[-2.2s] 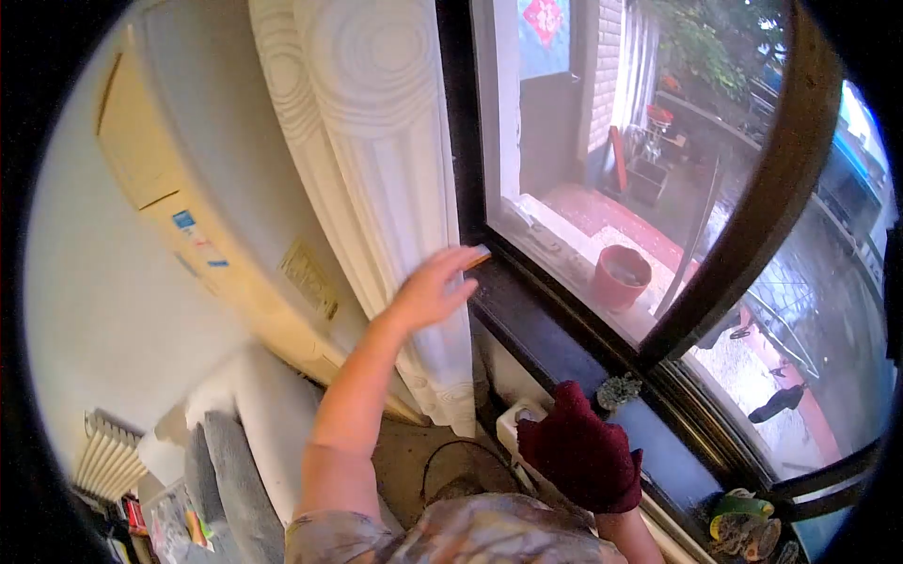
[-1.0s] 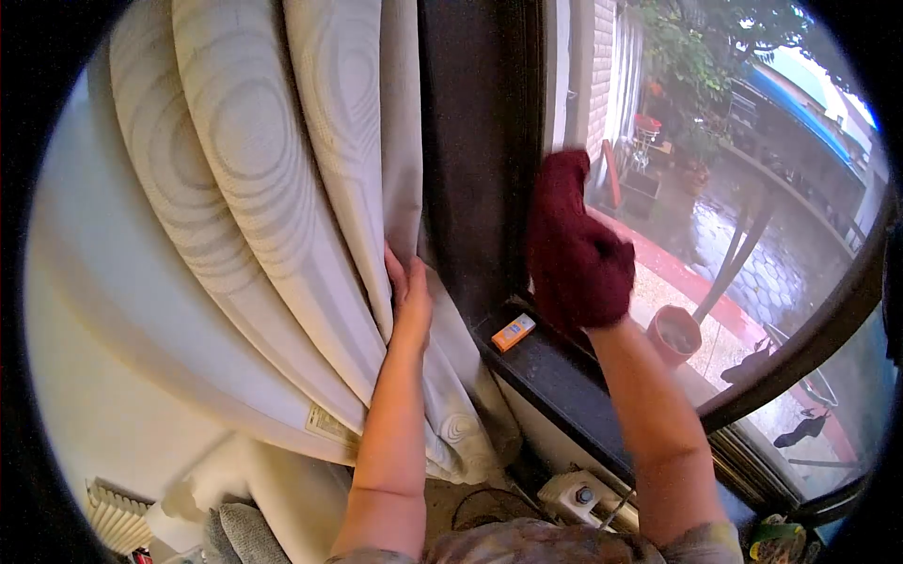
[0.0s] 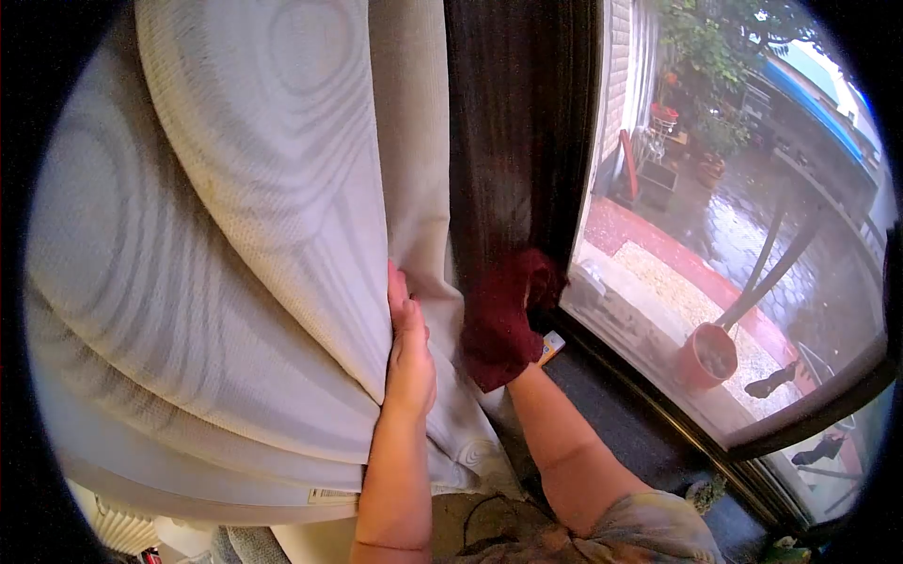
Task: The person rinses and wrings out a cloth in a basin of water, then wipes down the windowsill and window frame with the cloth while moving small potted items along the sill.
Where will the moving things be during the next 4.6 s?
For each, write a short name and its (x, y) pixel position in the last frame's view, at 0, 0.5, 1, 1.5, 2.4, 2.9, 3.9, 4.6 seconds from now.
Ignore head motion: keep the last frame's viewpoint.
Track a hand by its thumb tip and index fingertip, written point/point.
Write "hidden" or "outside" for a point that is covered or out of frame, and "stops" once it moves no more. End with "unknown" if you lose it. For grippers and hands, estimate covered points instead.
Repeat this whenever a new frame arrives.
dark red cloth: (505, 317) (572, 364) (637, 446) (630, 436) (502, 294) (525, 364) (575, 408) (532, 373)
white patterned curtain: (254, 247) (283, 301) (341, 244) (314, 206) (303, 300) (306, 308) (328, 320) (370, 330)
small orange box: (550, 345) (548, 348) (545, 351) (542, 337) (425, 353) (429, 348) (447, 342) (477, 347)
left hand: (405, 298)/(386, 268) (470, 327)/(448, 290) (539, 362)/(524, 344) (535, 367)/(523, 352) (441, 378)/(419, 353) (445, 377)/(424, 354) (455, 377)/(441, 359) (478, 379)/(463, 361)
right hand: (476, 291)/(486, 278) (553, 352)/(555, 329) (637, 433)/(642, 411) (628, 425)/(633, 401) (484, 265)/(500, 242) (515, 337)/(522, 326) (552, 404)/(567, 377) (513, 373)/(523, 351)

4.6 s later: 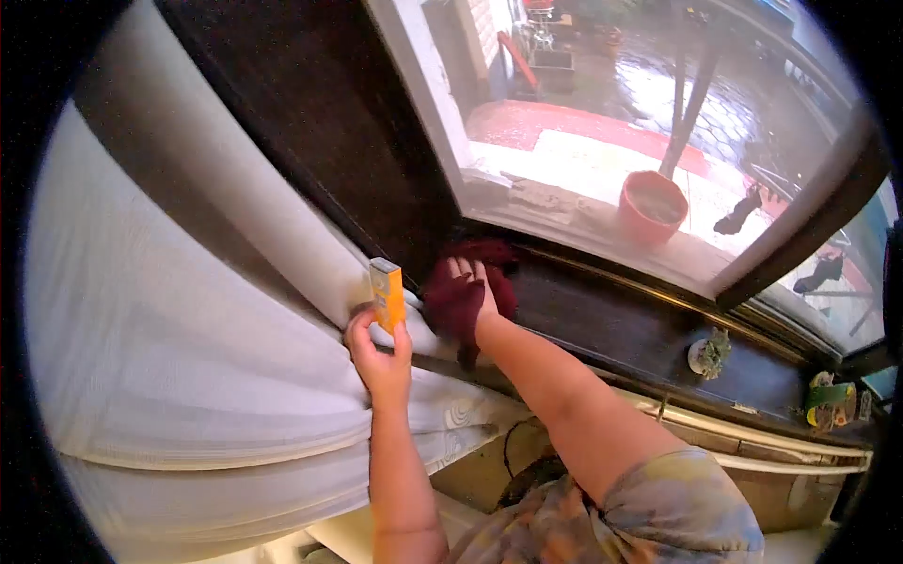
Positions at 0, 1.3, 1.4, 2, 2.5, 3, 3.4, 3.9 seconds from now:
dark red cloth: (466, 293) (526, 314) (516, 314) (487, 292) (606, 342) (633, 390) (798, 432) (806, 430)
white patterned curtain: (205, 331) (194, 248) (196, 262) (205, 369) (221, 401) (501, 491) stops
small orange box: (387, 293) (458, 256) (456, 258) stops
left hand: (397, 324)/(374, 314) (453, 271)/(433, 262) (443, 272)/(425, 260) (408, 347)/(395, 331) (408, 351)/(397, 335) (510, 325)/(504, 310) (648, 357)/(644, 339) (710, 378)/(701, 340)
right hand: (445, 302)/(447, 275) (496, 332)/(498, 295) (485, 323)/(484, 286) (459, 302)/(459, 277) (594, 357)/(588, 327) (653, 405)/(648, 363) (820, 410)/(816, 385) (826, 411)/(816, 401)

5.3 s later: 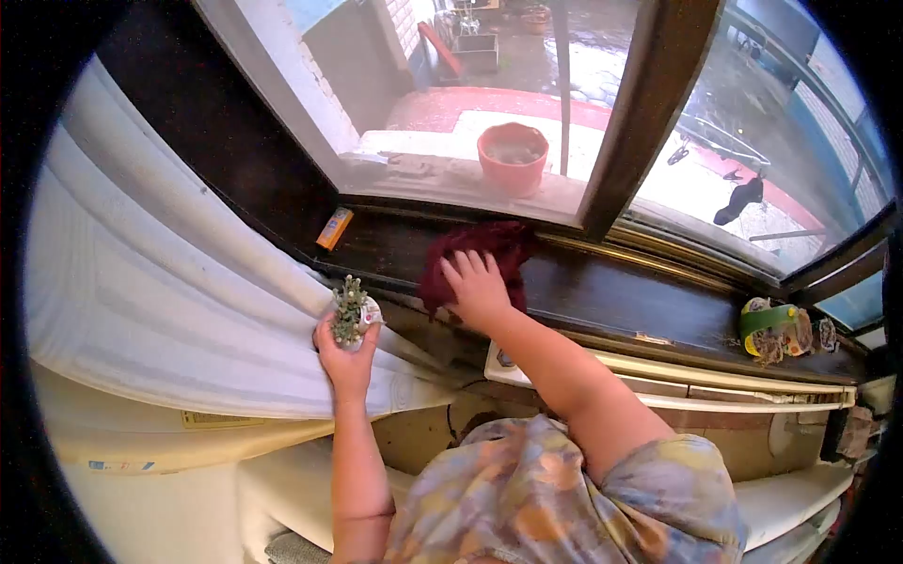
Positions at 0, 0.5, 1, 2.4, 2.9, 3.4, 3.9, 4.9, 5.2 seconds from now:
dark red cloth: (477, 264) (610, 299) (614, 305) (522, 273) (400, 233) (427, 250) (570, 295) (675, 301) (691, 304)
white patterned curtain: (176, 282) (189, 278) (173, 320) (201, 311) (189, 295) (184, 302) (185, 294) (250, 305) (250, 305)
small succulent in white pot: (353, 314) (376, 295) (341, 326) (332, 319) (335, 319) (333, 319) (383, 301) (527, 263) (530, 262)
left hand: (375, 327)/(338, 313) (397, 306)/(362, 294) (367, 334)/(330, 326) (353, 324)/(322, 323) (356, 329)/(323, 321) (355, 327)/(320, 321) (400, 314)/(368, 303) (539, 281)/(506, 259) (527, 290)/(499, 261)
right hand: (452, 306)/(444, 259) (594, 335)/(586, 292) (591, 338)/(587, 304) (510, 300)/(497, 278) (367, 251)/(368, 227) (415, 267)/(401, 243) (566, 324)/(546, 296) (630, 317)/(639, 287) (658, 311)/(659, 291)

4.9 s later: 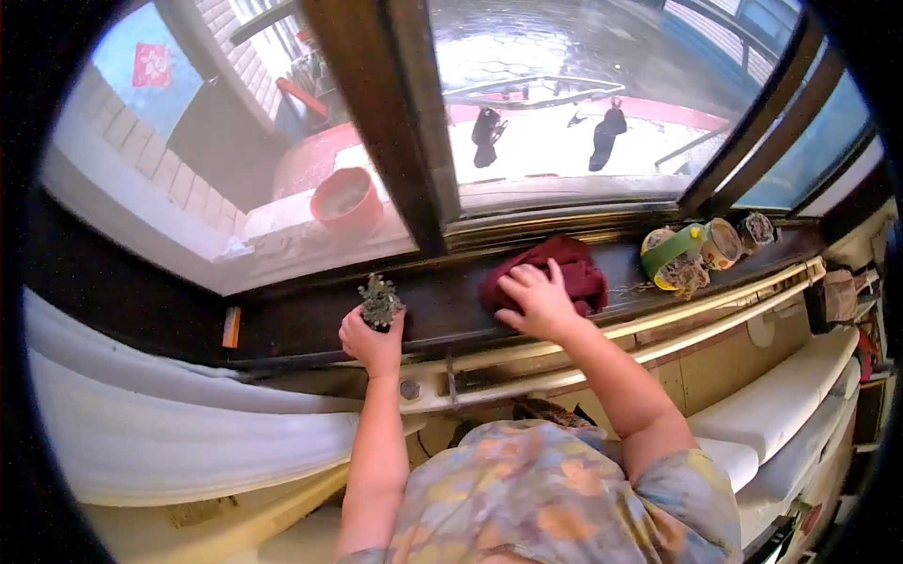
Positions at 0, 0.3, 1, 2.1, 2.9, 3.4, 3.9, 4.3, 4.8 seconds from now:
dark red cloth: (547, 279) (572, 272) (586, 276) (596, 302) (583, 366) (497, 368) (612, 342) (640, 330) (635, 304)
left hand: (402, 314)/(363, 307) (394, 327)/(354, 313) (382, 368)/(359, 352) (384, 370)/(373, 355) (413, 367)/(409, 352) (419, 367)/(419, 355) (472, 339)/(474, 331) (586, 270)/(586, 270) (667, 250)/(666, 235)
right hand: (502, 315)/(503, 280) (535, 295)/(531, 273) (547, 286)/(550, 268) (601, 284)/(602, 275) (625, 335)/(600, 328) (521, 336)/(509, 338) (628, 312)/(617, 313) (649, 322)/(640, 303) (580, 330)/(584, 295)

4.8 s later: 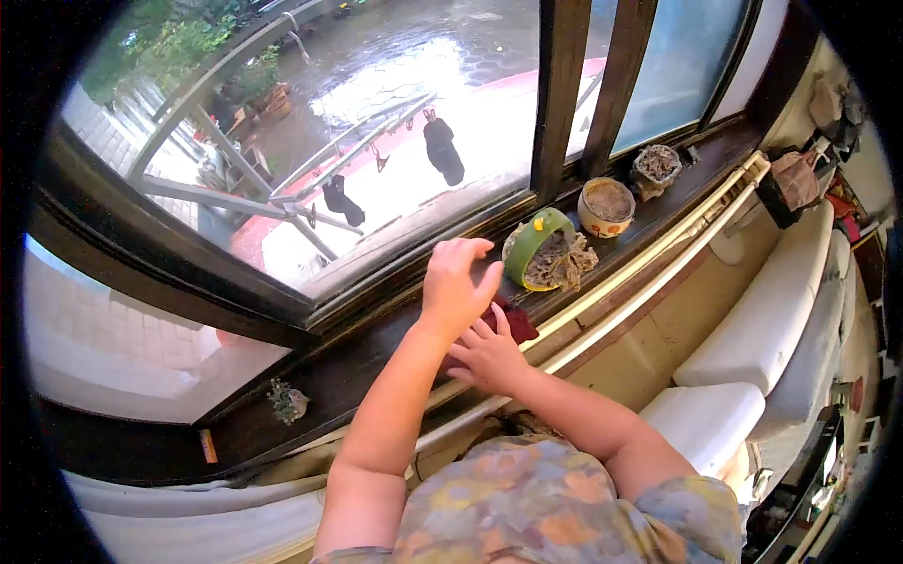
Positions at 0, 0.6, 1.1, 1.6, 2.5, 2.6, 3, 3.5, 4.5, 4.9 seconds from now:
dark red cloth: (505, 324) (509, 323) (497, 326) (122, 334) (277, 322) (295, 327) (318, 326) (347, 373) (217, 376) (301, 341)
left hand: (495, 268)/(488, 252) (558, 234)/(530, 218) (447, 286)/(434, 276) (331, 484)/(330, 478) (317, 483)/(315, 477) (323, 484)/(321, 479) (331, 495)/(330, 488) (333, 450)/(329, 441) (247, 366)/(236, 354) (331, 331)/(303, 323)
right hand: (452, 373)/(442, 339) (450, 361)/(442, 324) (458, 345)/(447, 331) (161, 353)/(122, 351) (292, 343)/(268, 345) (310, 347)/(286, 350) (330, 351)/(305, 355) (329, 339)/(311, 348) (459, 348)/(446, 336) (462, 350)/(448, 338)

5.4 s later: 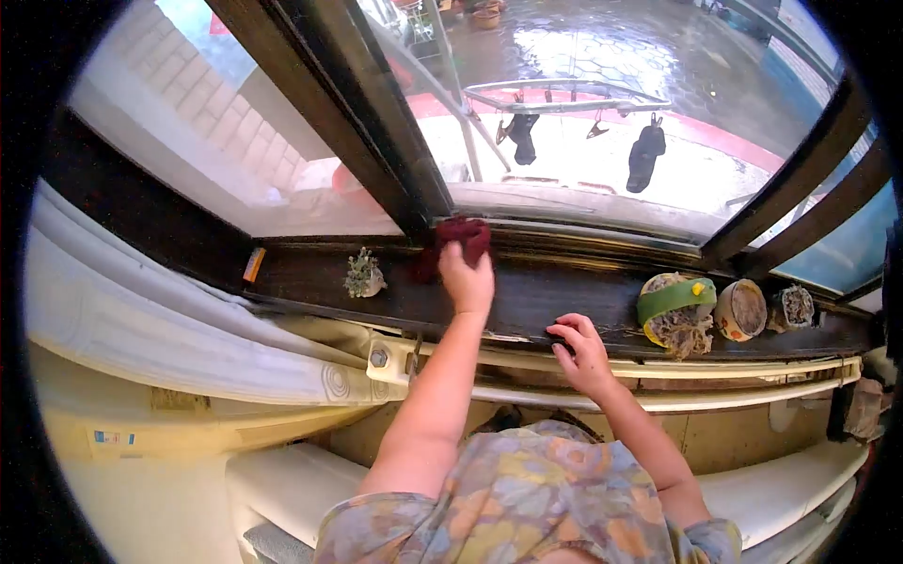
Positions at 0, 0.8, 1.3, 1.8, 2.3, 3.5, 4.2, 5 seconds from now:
dark red cloth: (454, 244) (448, 264) (474, 253) (507, 264) (460, 248) (598, 300) (598, 300) (616, 279)
green and yellow basket planter with dried plant: (676, 312) (676, 312) (676, 312) (676, 312) (676, 312) (677, 317) (555, 349) (482, 323)
left hand: (484, 253)/(465, 239) (420, 260)/(414, 257) (519, 264)/(510, 251) (548, 273)/(550, 263) (475, 253)/(466, 245) (510, 364)/(514, 347) (552, 368)/(558, 317) (454, 322)/(456, 292)
right hand: (557, 347)/(553, 330) (563, 352)/(555, 335) (562, 352)/(552, 337) (565, 353)/(554, 336) (565, 361)/(557, 343) (706, 304)/(705, 279) (563, 359)/(571, 325) (576, 296)/(569, 273)

